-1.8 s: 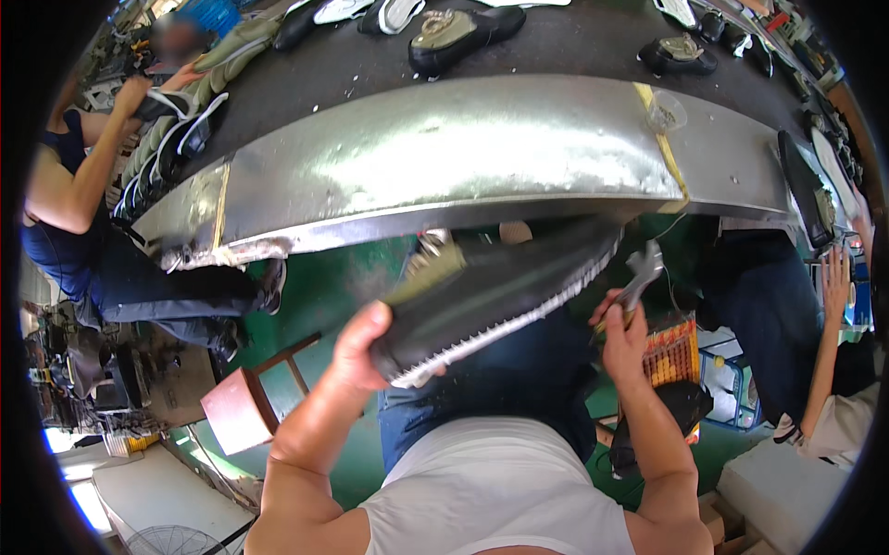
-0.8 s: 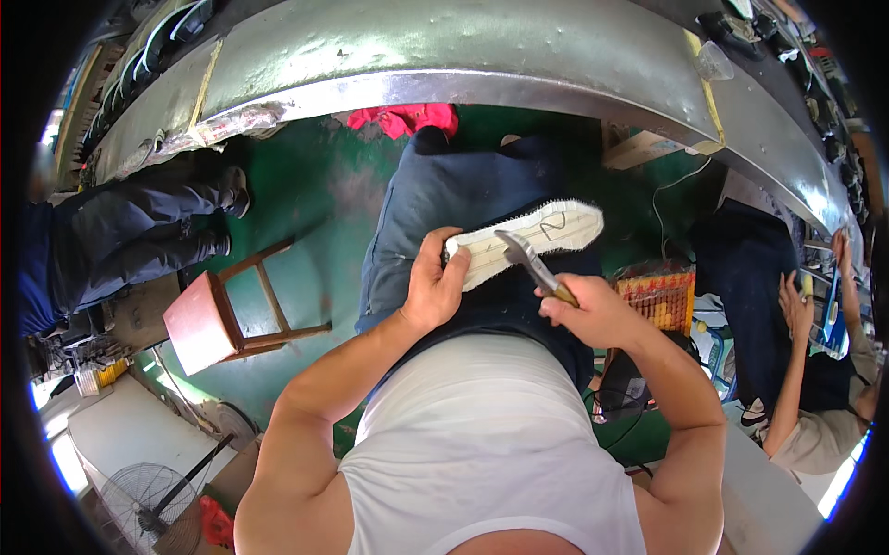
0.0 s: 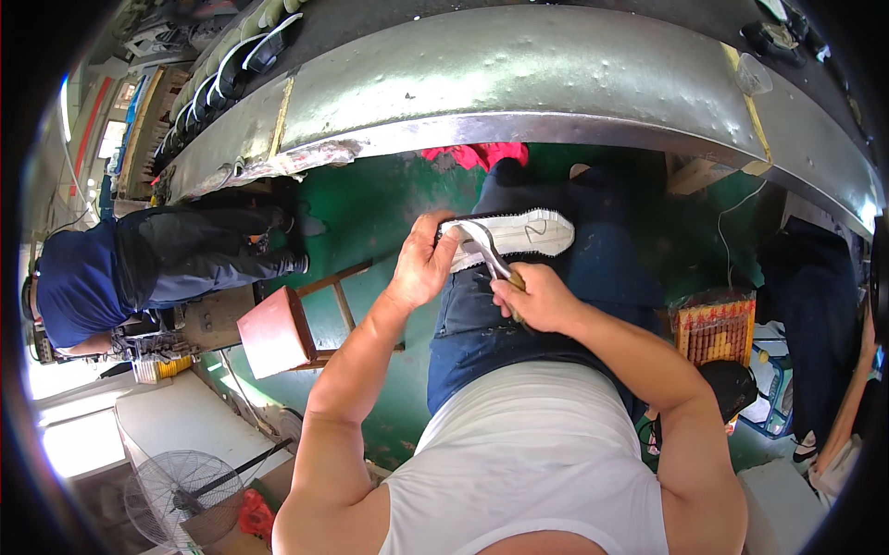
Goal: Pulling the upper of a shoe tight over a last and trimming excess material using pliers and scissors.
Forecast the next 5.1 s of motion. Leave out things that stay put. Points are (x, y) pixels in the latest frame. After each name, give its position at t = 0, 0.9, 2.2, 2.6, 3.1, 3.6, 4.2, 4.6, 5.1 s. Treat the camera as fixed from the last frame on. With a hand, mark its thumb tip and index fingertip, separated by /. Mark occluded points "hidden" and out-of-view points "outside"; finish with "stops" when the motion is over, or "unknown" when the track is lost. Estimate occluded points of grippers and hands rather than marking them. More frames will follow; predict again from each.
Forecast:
metal lasting pliers: (493, 259) (513, 270) (696, 130) (704, 117) (727, 159) (730, 157) (697, 104) (647, 213) (659, 253)
black shoe on olive last: (508, 236) (521, 248) (460, 80) outside outside stops
black shoe on olive last: hidden hidden outside outside outside outside (387, 25) (408, 107) (578, 260)
black shoe on olive last: hidden hidden hidden outside outside outside (333, 58) (342, 71) (342, 71)
left hand: (453, 232)/(451, 214) (469, 228)/(474, 219) (376, 153)/(403, 123) outside outside outside (379, 127)/(342, 125) (376, 151)/(454, 138) (558, 298)/(546, 235)
right hand: (492, 284)/(498, 295) (521, 300)/(532, 303) (714, 149)/(726, 123) (720, 128)/(732, 110) (739, 164)/(746, 140) (735, 157)/(745, 141) (713, 123)/(724, 101) (638, 232)/(651, 222) (640, 278)/(644, 278)

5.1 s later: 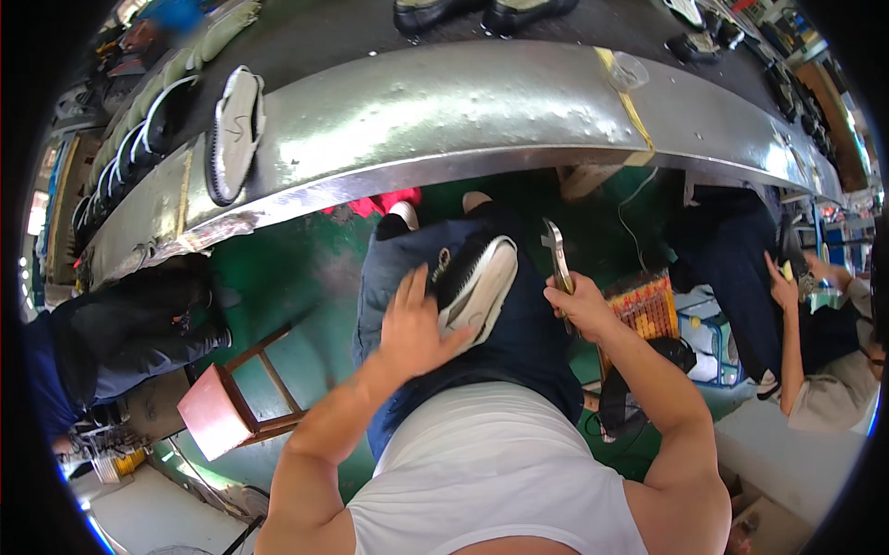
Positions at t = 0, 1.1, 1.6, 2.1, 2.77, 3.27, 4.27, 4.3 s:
metal lasting pliers: (558, 261) (489, 281) (479, 277) (514, 244) (510, 302) (484, 314) (493, 240) (491, 234)
black shoe on olive last: (475, 289) (444, 299) (444, 291) (458, 287) (471, 288) (469, 285) (469, 275) (470, 274)
left hand: (467, 327)/(442, 272) (434, 264)/(429, 225) (437, 261)/(440, 224) (442, 264)/(432, 235) (459, 339)/(441, 287) (428, 287)/(446, 278) (463, 293)/(452, 256) (465, 292)/(454, 255)
right hand: (544, 289)/(548, 287) (496, 314)/(491, 314) (500, 306)/(505, 292) (496, 281)/(516, 266) (531, 320)/(528, 294) (515, 328)/(514, 312) (510, 273)/(516, 265) (502, 265)/(510, 259)

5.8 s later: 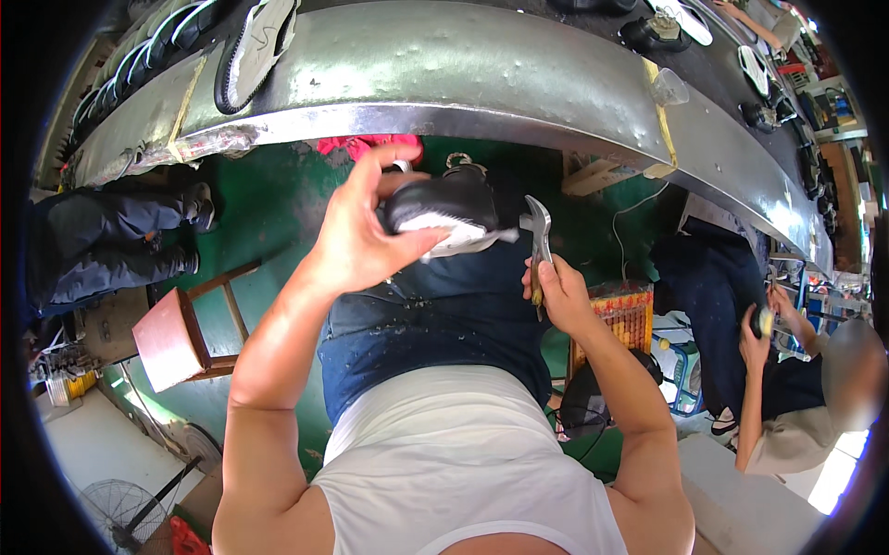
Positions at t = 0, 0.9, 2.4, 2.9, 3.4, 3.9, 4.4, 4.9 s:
metal lasting pliers: (539, 246) (474, 269) (470, 211) (490, 269) (457, 313) (494, 316) (528, 274) (509, 271)
black shoe on olive last: (444, 212) (452, 262) (461, 262) (455, 262) (454, 263) (462, 265) (438, 249) outside
left hand: (438, 232)/(414, 152) (415, 248)/(429, 234) (454, 264)/(431, 220) (458, 269)/(433, 221) (463, 266)/(441, 224) (446, 312)/(428, 263) (395, 288)/(397, 244) outside
right hand: (540, 261)/(527, 270) (494, 297)/(507, 287) (484, 237)/(502, 252) (500, 296)/(517, 303) (482, 332)/(498, 314) (506, 335)/(522, 334) (529, 286)/(514, 299) (516, 278)/(503, 295)

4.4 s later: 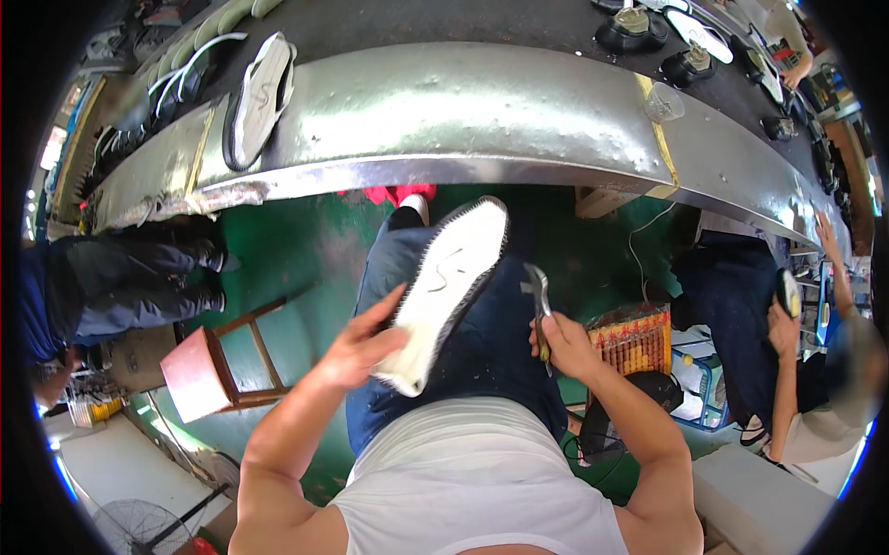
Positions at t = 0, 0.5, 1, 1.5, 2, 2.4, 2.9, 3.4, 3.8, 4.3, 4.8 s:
metal lasting pliers: (539, 305) (521, 303) (524, 303) (525, 300) (477, 295) (472, 279) (465, 278) (465, 249) (492, 287) (493, 321) (481, 316)
black shoe on olive last: (444, 291) outside (474, 3) stops
black shoe on olive last: (260, 101) (260, 101) (252, 104) (329, 239) (437, 298) (444, 297) (439, 297) (443, 292) (460, 290) (483, 284) (479, 284)
left hand: (405, 331)/(407, 287) (428, 16)/outside (231, 62)/(229, 45) (281, 183)/(294, 158) (417, 266)/(418, 229) (422, 255)/(425, 223) (412, 264)/(423, 227) (417, 275)/(415, 250) (429, 323)/(429, 276) (468, 342)/(450, 280) (463, 343)/(444, 281)
right hand: (540, 318)/(528, 331) (528, 311)/(516, 327) (515, 305)/(503, 325) (523, 313)/(518, 324) (482, 335)/(480, 321) (479, 308)/(478, 313) (481, 303)/(487, 288) (463, 285)/(482, 280) (485, 320)/(495, 304) (526, 336)/(519, 308) (509, 334)/(514, 321)

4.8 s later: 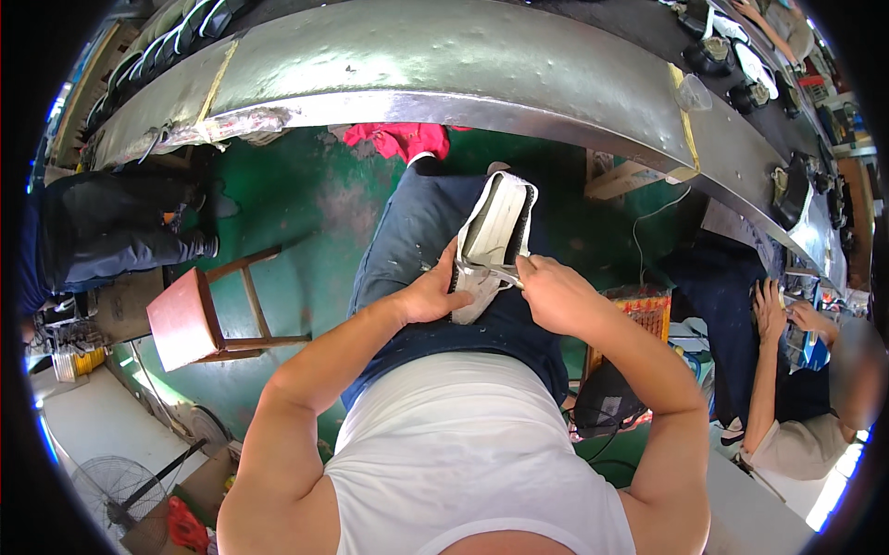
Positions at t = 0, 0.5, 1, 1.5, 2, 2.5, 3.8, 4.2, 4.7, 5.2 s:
metal lasting pliers: (495, 272) (488, 278) (508, 233) (504, 193) (500, 230) (534, 248) (497, 253) (518, 272) (533, 250) (520, 292)
black shoe on olive last: (490, 244) (490, 237) (494, 236) (487, 237) (485, 242) (494, 235) (476, 251) (480, 261) (476, 260) (487, 263)
left hand: (471, 299)/(458, 235) (448, 225)/(458, 225) (473, 245)/(469, 207) (481, 251)/(485, 211) (459, 261)/(441, 236) (461, 292)/(452, 231) (468, 209)/(472, 212) (491, 223)/(468, 220) (504, 233)/(479, 223) (499, 252)/(480, 219)
right hand: (522, 293)/(528, 281) (506, 307)/(509, 293) (522, 256)/(529, 246) (516, 211)/(526, 214) (506, 257)/(522, 263) (534, 272)/(532, 283) (501, 279)/(511, 282) (522, 285)/(513, 298) (540, 275)/(549, 287) (526, 314)/(536, 311)

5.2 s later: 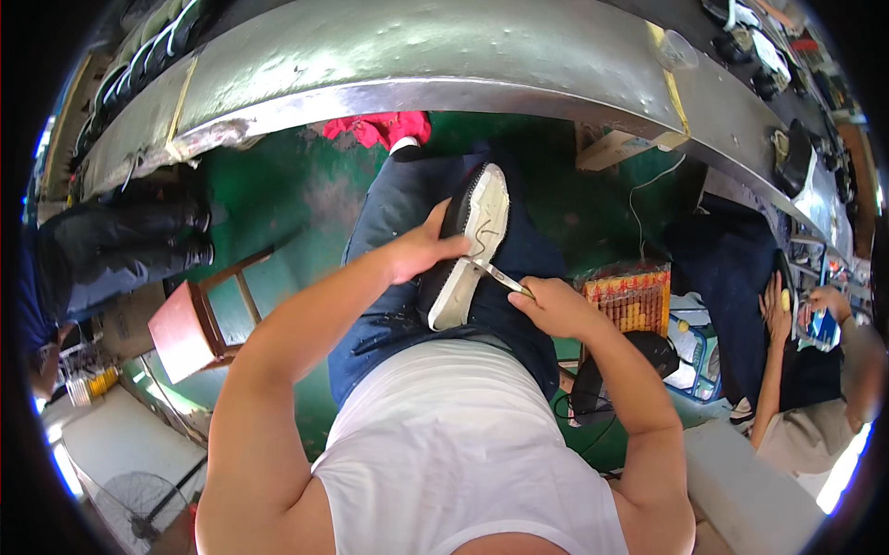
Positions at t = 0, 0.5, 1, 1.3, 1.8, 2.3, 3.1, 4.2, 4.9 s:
metal lasting pliers: (501, 276) (500, 309) (474, 262) (502, 249) (518, 249) (585, 142) (605, 85) (583, 162) (489, 228)
black shoe on olive last: (467, 247) (475, 243) (464, 242) (453, 238) (392, 112) outside stops
black shoe on olive last: hidden hidden hidden hidden hidden outside outside (453, 234) (444, 227)
left hand: (474, 236)/(456, 202) (465, 277)/(438, 220) (449, 292)/(423, 232) (436, 284)/(422, 228) (320, 127)/(407, 122) outside outside (426, 292)/(402, 219) (445, 185)/(443, 143)
right hand: (509, 299)/(521, 294) (515, 311)/(517, 338) (488, 285)/(507, 288) (508, 284)/(514, 292) (528, 269)/(525, 287) (590, 161)/(600, 126) (591, 82)/(622, 67) (578, 180)/(599, 161) (495, 273)/(484, 258)

